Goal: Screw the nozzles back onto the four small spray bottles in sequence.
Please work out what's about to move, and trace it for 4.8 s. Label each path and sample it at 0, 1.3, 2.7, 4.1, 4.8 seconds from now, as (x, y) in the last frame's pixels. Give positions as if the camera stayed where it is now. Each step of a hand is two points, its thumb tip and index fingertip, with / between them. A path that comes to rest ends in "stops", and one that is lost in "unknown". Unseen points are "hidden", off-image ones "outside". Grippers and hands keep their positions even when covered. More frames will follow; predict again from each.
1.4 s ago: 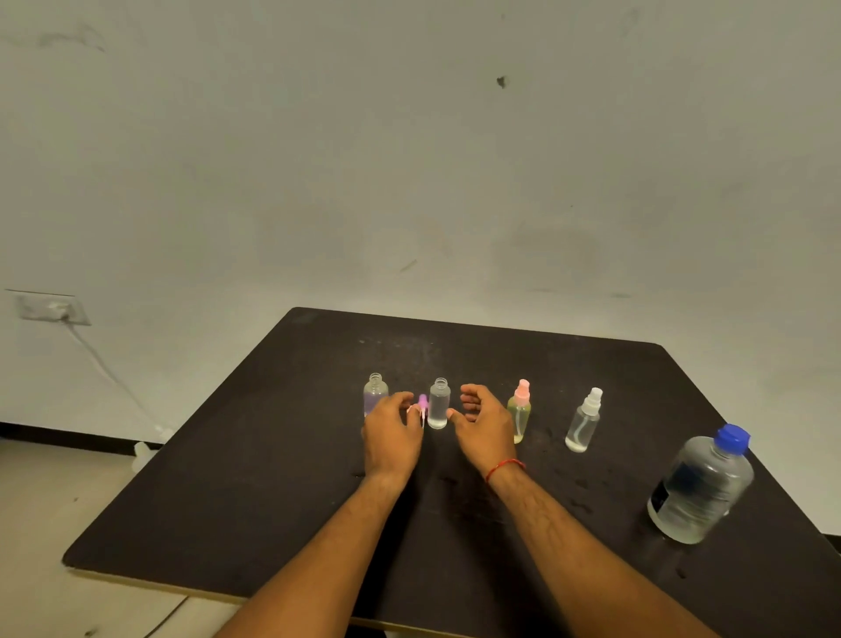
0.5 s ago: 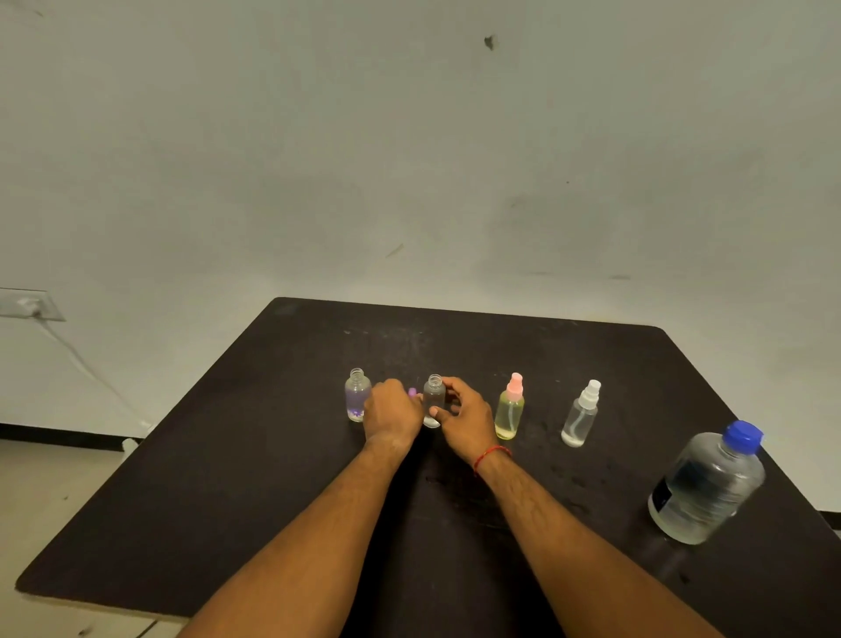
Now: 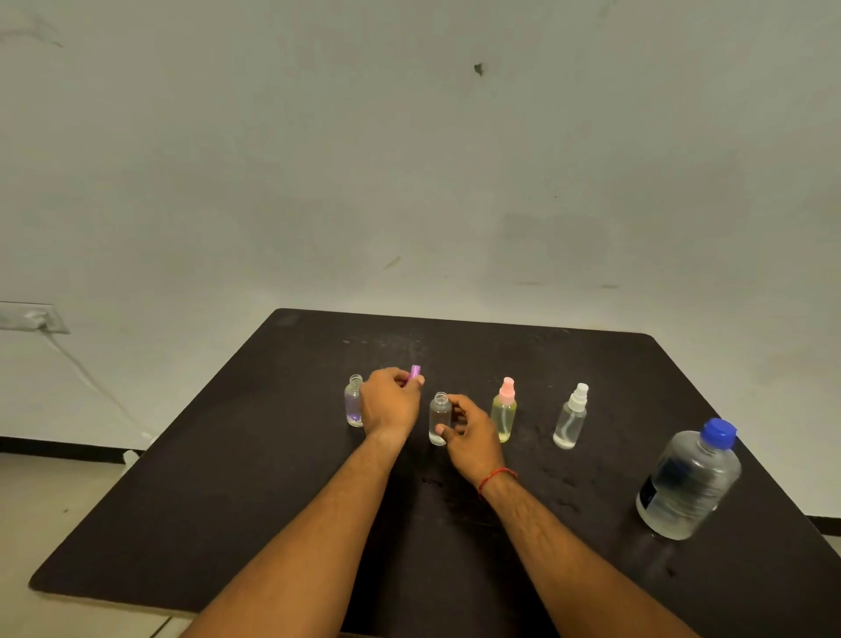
purple spray nozzle: (415, 374) (445, 374) (451, 383) (446, 393) (440, 389)
left hand: (419, 375)/(419, 381) (448, 380)/(447, 367) (449, 390)/(451, 369) (452, 402)/(454, 378) (445, 398)/(442, 383)

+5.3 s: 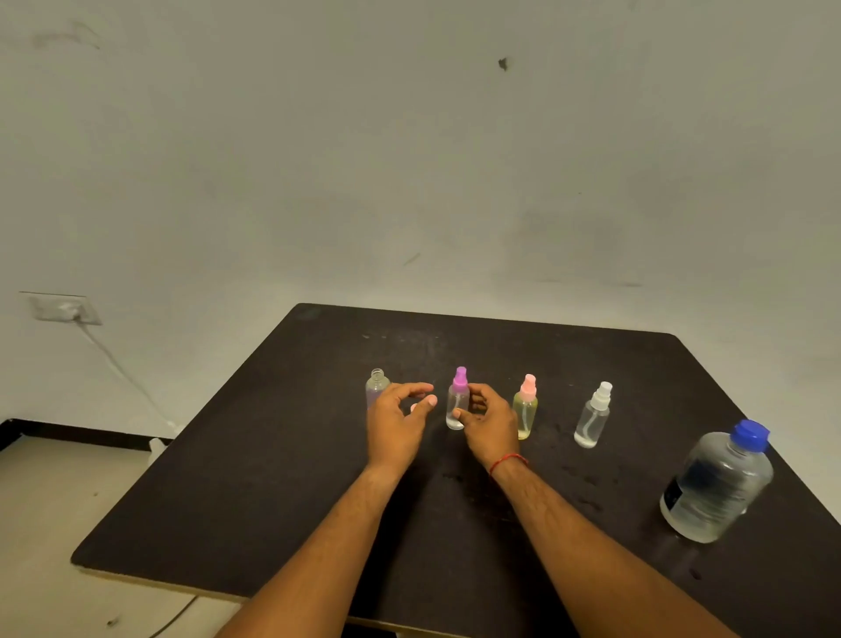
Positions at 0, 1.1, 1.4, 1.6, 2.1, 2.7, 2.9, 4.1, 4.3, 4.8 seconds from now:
small bottle with purple tint: (376, 392) (378, 392) (379, 395) (379, 393) (377, 398) (391, 403) stops
pink bottle cap: (414, 408) (408, 422) (408, 400) (399, 378) (383, 372) (396, 377) (396, 377) (391, 369) stops
left hand: (432, 398)/(431, 385) (394, 402)/(374, 376) (393, 401)/(377, 378) (394, 399)/(377, 375) (395, 402)/(383, 376) (407, 408)/(389, 379) (408, 409)/(391, 382) (406, 402)/(386, 374) stops
right hand: (454, 412)/(460, 389) (413, 425)/(402, 416) (407, 409)/(399, 384) (394, 381)/(389, 369) (387, 374)/(377, 355) (405, 383)/(385, 366) (403, 384)/(384, 372) (405, 377)/(388, 347) (387, 369)/(395, 351) (385, 380)/(393, 355)

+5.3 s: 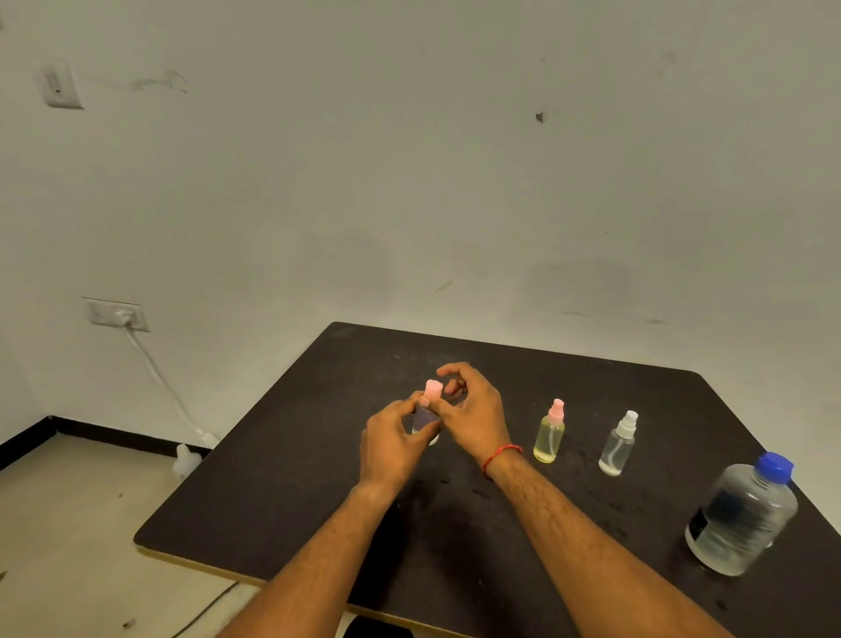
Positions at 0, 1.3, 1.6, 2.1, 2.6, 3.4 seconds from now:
right hand: (426, 396)/(437, 372) (429, 414)/(439, 383) (442, 428)/(452, 400) (464, 443)/(473, 417) (472, 445)/(481, 421) (488, 449)/(496, 426)

